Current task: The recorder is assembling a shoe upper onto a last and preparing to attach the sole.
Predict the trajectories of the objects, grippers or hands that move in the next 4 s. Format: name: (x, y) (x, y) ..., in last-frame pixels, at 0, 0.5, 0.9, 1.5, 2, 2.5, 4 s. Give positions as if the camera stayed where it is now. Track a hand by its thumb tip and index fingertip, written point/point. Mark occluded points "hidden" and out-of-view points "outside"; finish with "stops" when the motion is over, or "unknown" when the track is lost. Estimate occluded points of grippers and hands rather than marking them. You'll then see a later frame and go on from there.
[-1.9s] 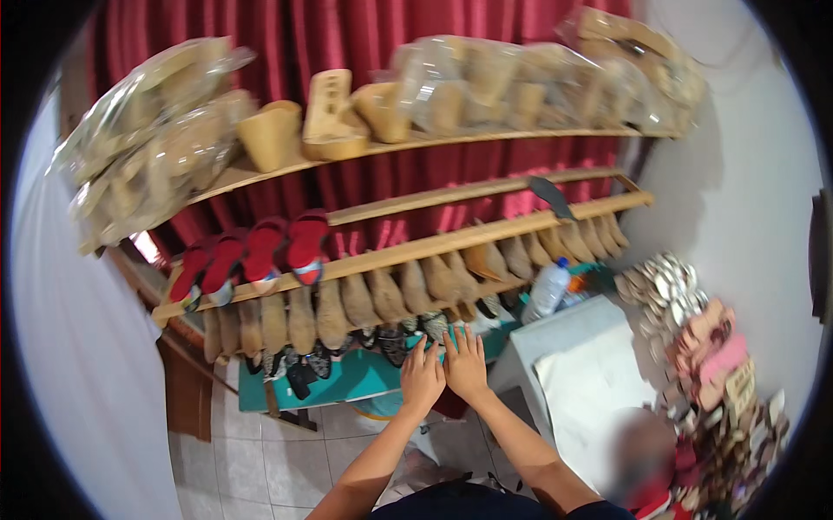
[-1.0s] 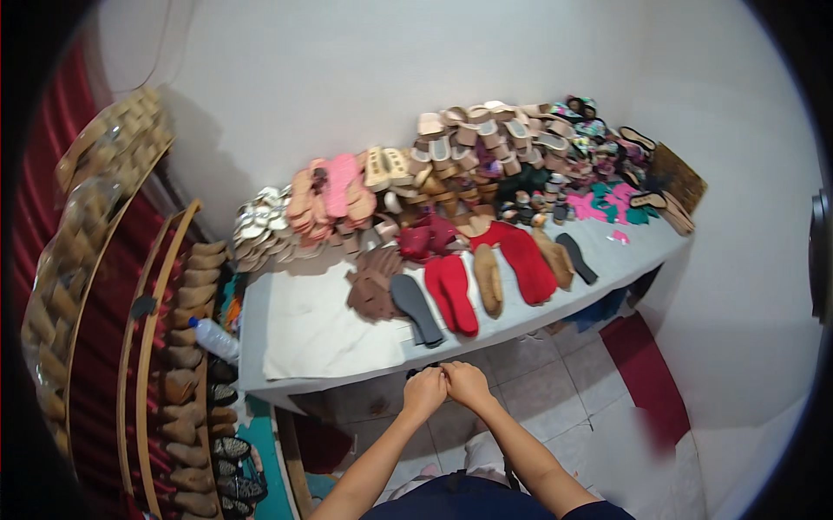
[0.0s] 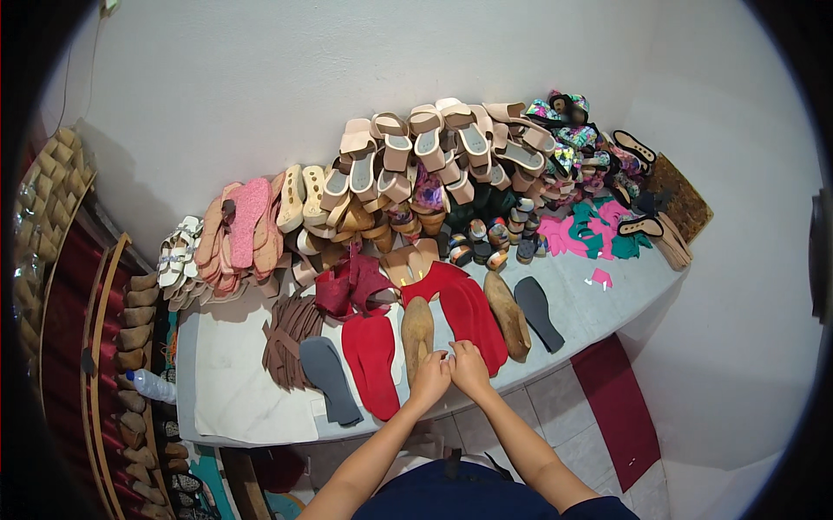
left hand: (445, 360)/(445, 353) (462, 339)/(453, 339) (468, 344)/(457, 342) (468, 336)/(468, 337) (438, 335)/(432, 327) (384, 371)/(358, 359) (371, 346)/(373, 341)
right hand: (451, 358)/(452, 346) (471, 339)/(472, 323) (485, 335)/(480, 322) (478, 337)/(477, 320) (471, 343)/(480, 327) (465, 342)/(466, 324) (435, 347)/(432, 339)

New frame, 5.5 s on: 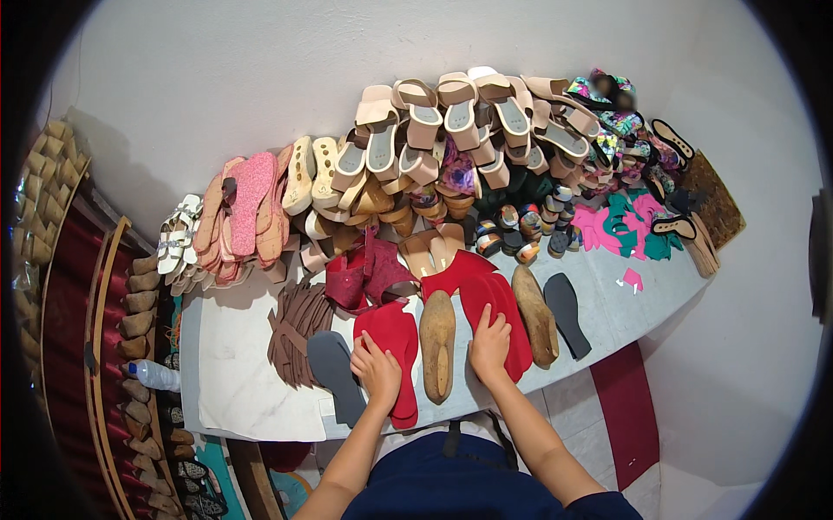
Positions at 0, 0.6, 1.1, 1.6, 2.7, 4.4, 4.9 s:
red insole: (495, 320) (476, 327) (480, 320) (488, 321) (511, 289) (431, 294) (451, 299)
wooden shoe last: (535, 315) (535, 315) (530, 308) (534, 304) (504, 312) (419, 328) (436, 327)
maroon shoe upper with red lining: (454, 273) (454, 273) (454, 273) (454, 273) (454, 273) (453, 268) (518, 222)
left hand: (389, 351)/(368, 334) (479, 327)/(477, 319) (472, 313)/(488, 313) (467, 311)/(492, 312) (485, 307)/(503, 307) (392, 313)/(434, 319) (413, 314)/(451, 318)
right hand: (476, 337)/(494, 305) (490, 318)/(481, 321) (528, 333)/(548, 302) (537, 320)/(547, 296) (516, 344)/(527, 308) (476, 252)/(478, 249) (541, 232)/(544, 222)

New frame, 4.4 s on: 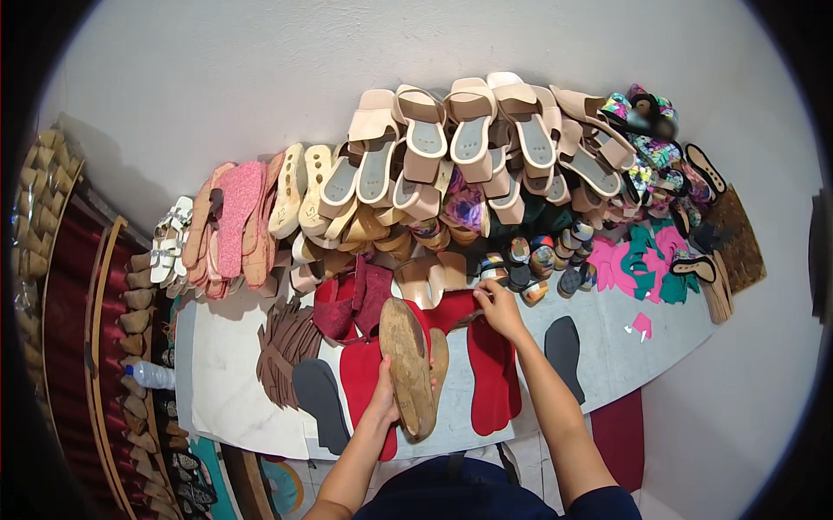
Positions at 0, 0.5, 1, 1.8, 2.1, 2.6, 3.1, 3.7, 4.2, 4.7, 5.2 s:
red insole: (424, 335) (445, 342) (477, 347) (525, 355) (544, 358) hidden hidden (545, 369) (558, 379) (548, 362) (538, 345)
wooden shoe last: (409, 367) (427, 368) (460, 377) (495, 387) (518, 389) (516, 391) (515, 389) (519, 389) (532, 398) stops
maroon shoe upper with red lining: (452, 308) (531, 283) (528, 348) (563, 291) (570, 330) (553, 324) (560, 317) (558, 318) (569, 328) (553, 357) (550, 365)
left hand: (382, 352)/(427, 357) (404, 355)/(444, 358) (438, 363)/(476, 364) (482, 378)/(507, 379) (496, 376)/(531, 379) (499, 377)/(529, 380) (495, 381)/(526, 381) (501, 378)/(528, 377) (517, 384)/(543, 388) (521, 387)/(541, 386) (519, 388)/(532, 385)
right hand: (481, 290)/(483, 286) (554, 286)/(560, 276) (519, 374)/(515, 356) (563, 307)/(563, 290) (556, 317)/(532, 322) (542, 324)/(509, 334) (531, 333)/(526, 321) (527, 337)/(529, 319) (544, 337)/(545, 325) (550, 347)/(542, 328) (561, 353)/(539, 337)

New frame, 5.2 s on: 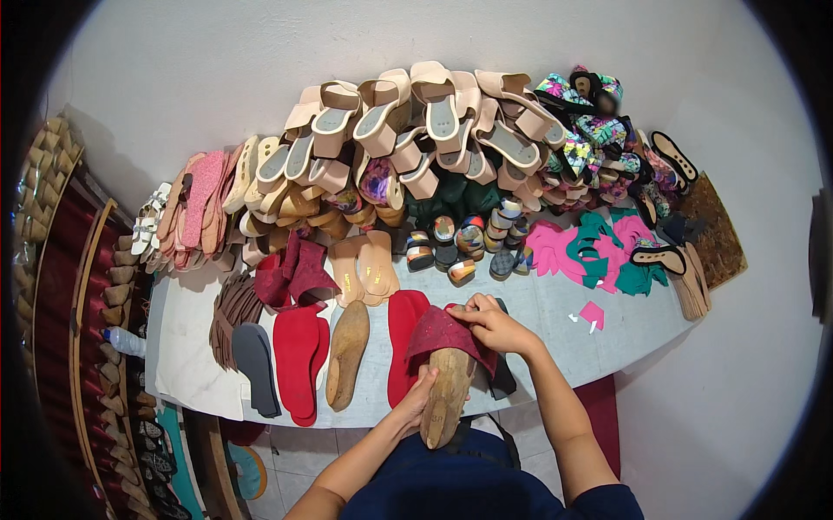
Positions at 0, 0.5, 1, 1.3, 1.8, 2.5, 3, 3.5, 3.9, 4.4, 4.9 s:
red insole: (455, 322) (441, 302) (437, 301) (435, 300) (437, 299) (438, 300) (436, 299) (437, 300) (437, 300) (432, 300) (446, 300)
wooden shoe last: (448, 378) (443, 371) (441, 371) (439, 370) (442, 371) (442, 370) (443, 370) (433, 370) (440, 371) (440, 369) (450, 369)
left hand: (431, 364)/(455, 367) (425, 363)/(440, 359) (424, 366)/(438, 357) (421, 365)/(436, 356) (425, 365)/(448, 365) (423, 357)/(454, 366) (421, 362)/(452, 367) (408, 364)/(451, 365) (416, 368)/(453, 368) (420, 360)/(452, 369) (433, 357)/(457, 364)
right hand: (475, 330)/(450, 311) (470, 323)/(462, 292) (478, 319)/(463, 305) (474, 320)/(462, 306) (480, 310)/(455, 300) (483, 307)/(456, 296) (474, 311)/(463, 317) (472, 310)/(451, 308) (467, 307)/(449, 309) (479, 297)/(468, 322) (485, 299)/(476, 321)

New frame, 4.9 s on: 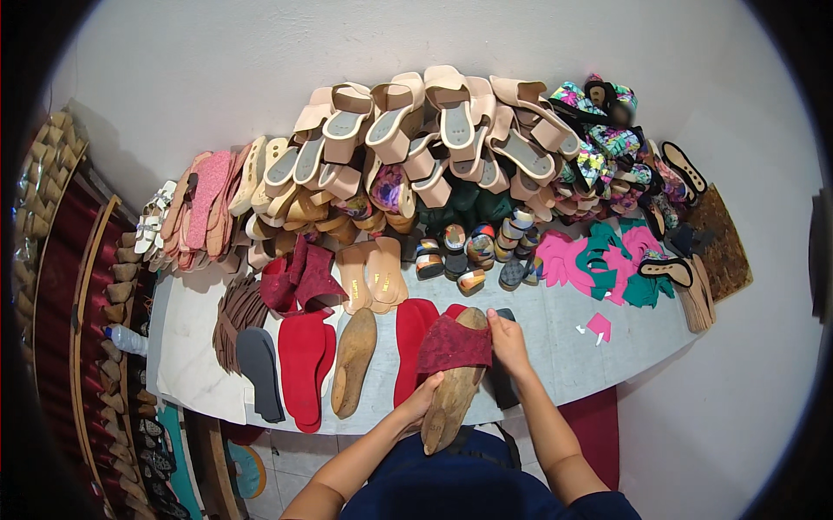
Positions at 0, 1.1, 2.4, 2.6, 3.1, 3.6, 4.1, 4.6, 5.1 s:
red insole: (453, 311) hidden (469, 313) (468, 317) (455, 320) (428, 325) (405, 332) (405, 313) (399, 308)
wooden shoe last: (456, 380) (463, 387) (460, 383) (460, 385) (453, 384) (443, 384) (424, 390) (417, 383) (413, 382)
maroon shoe upper with red lining: (457, 347) (474, 352) (472, 350) (473, 352) (465, 349) (451, 346) (428, 353) (420, 345) (416, 342)
left hand: (440, 368)/(463, 374) (461, 379)/(442, 351) (441, 384)/(446, 353) (439, 386)/(449, 359) (426, 356)/(447, 352) (420, 348)/(427, 345) (397, 351)/(407, 345) (387, 339)/(394, 339) (385, 335)/(394, 335)
right hand: (493, 310)/(483, 331) (455, 329)/(452, 325) (488, 298)/(453, 314) (480, 306)/(457, 318) (462, 314)/(449, 321) (440, 314)/(426, 319) (418, 319)/(408, 322) (411, 312)/(404, 313) (404, 315)/(395, 311)

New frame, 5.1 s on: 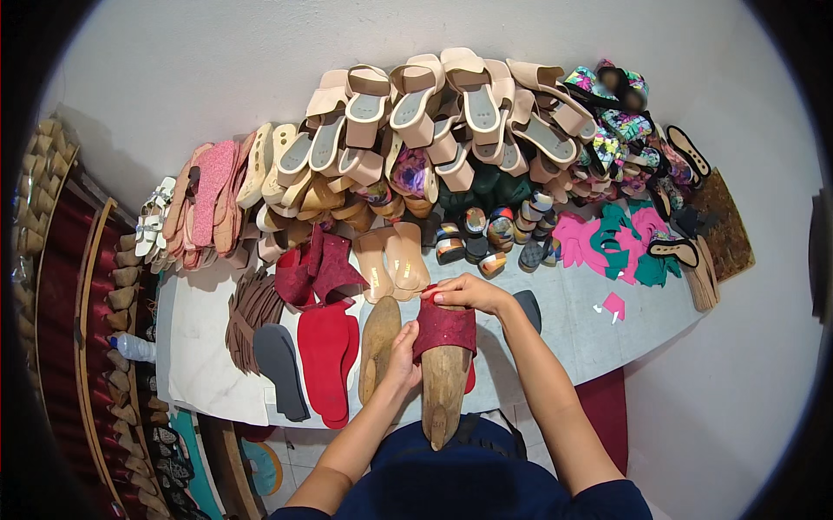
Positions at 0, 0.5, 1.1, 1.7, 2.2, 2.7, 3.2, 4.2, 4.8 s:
left hand: (414, 322)/(423, 321) (426, 320)/(452, 321) (421, 318)/(433, 320) (419, 314)/(440, 312) (423, 307)/(470, 315) (421, 307)/(474, 318) (434, 321)/(459, 323) (405, 299)/(457, 306) (414, 330)/(417, 323)

